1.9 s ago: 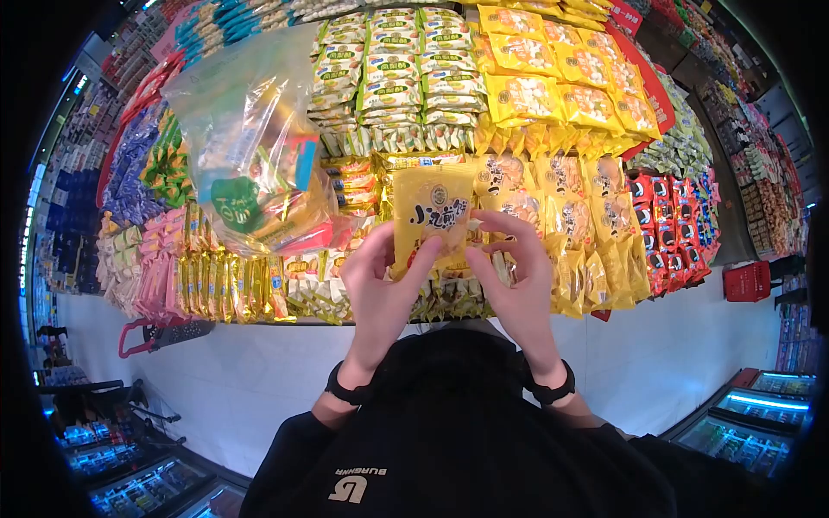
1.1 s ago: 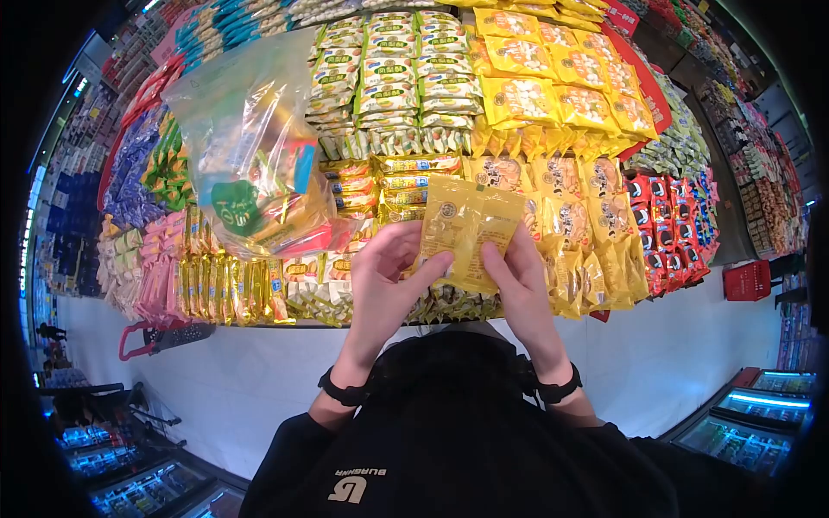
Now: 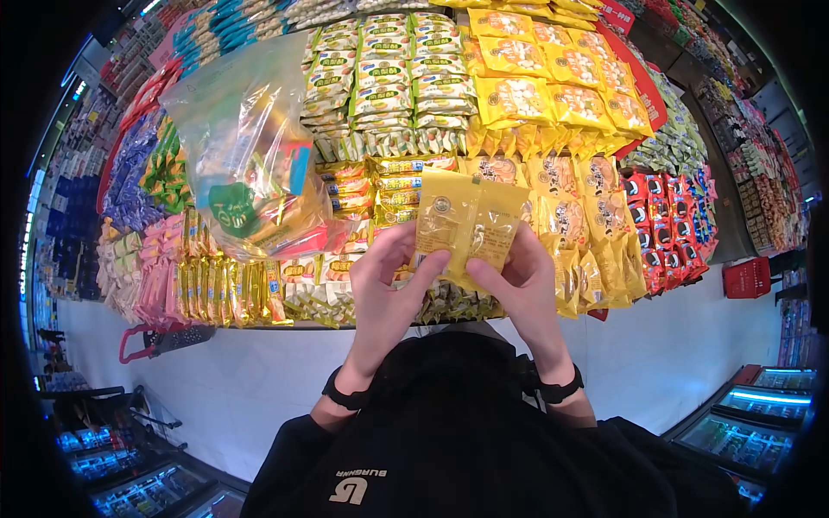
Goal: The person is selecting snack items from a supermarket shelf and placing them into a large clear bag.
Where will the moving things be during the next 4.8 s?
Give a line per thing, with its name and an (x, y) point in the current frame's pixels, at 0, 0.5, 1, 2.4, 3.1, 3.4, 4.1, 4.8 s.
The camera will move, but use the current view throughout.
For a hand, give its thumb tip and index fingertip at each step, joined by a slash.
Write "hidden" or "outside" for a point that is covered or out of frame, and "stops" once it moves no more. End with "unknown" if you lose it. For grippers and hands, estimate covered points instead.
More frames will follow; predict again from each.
yellow cracker packet with black lettering: (469, 227) (464, 226) (451, 225) (446, 231) (461, 219) (473, 234) (506, 234) (557, 252)
left hand: (443, 255)/(428, 223) (442, 254)/(436, 231) (450, 259)/(441, 225) (444, 264)/(437, 229) (464, 278)/(450, 244) (435, 255)/(428, 237) (469, 259)/(464, 237) (538, 284)/(533, 267)
right hand: (471, 263)/(481, 220) (472, 260)/(481, 216) (471, 258)/(477, 215) (462, 263)/(475, 222) (445, 279)/(462, 222) (473, 258)/(476, 220) (510, 264)/(517, 224) (568, 277)/(573, 243)

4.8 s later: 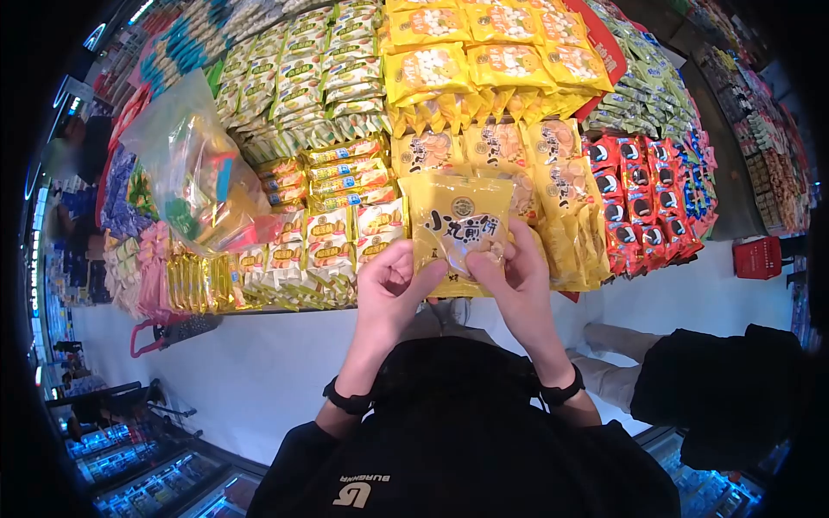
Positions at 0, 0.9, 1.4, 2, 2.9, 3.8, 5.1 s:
yellow cracker packet with black lettering: (461, 232) (416, 254) (358, 282) (276, 243) (277, 263) (121, 107) (162, 194)
left hand: (440, 267)/(438, 249) (396, 283)/(394, 261) (336, 274)/(334, 247) (277, 280)/(281, 279) (258, 297)/(270, 293) (120, 147)/(118, 137) (116, 131)/(117, 123)
right hand: (470, 261)/(482, 220) (424, 273)/(422, 237) (341, 287)/(357, 262) (267, 259)/(277, 221) (273, 277)/(284, 248) (109, 123)/(115, 76) (137, 126)/(173, 116)

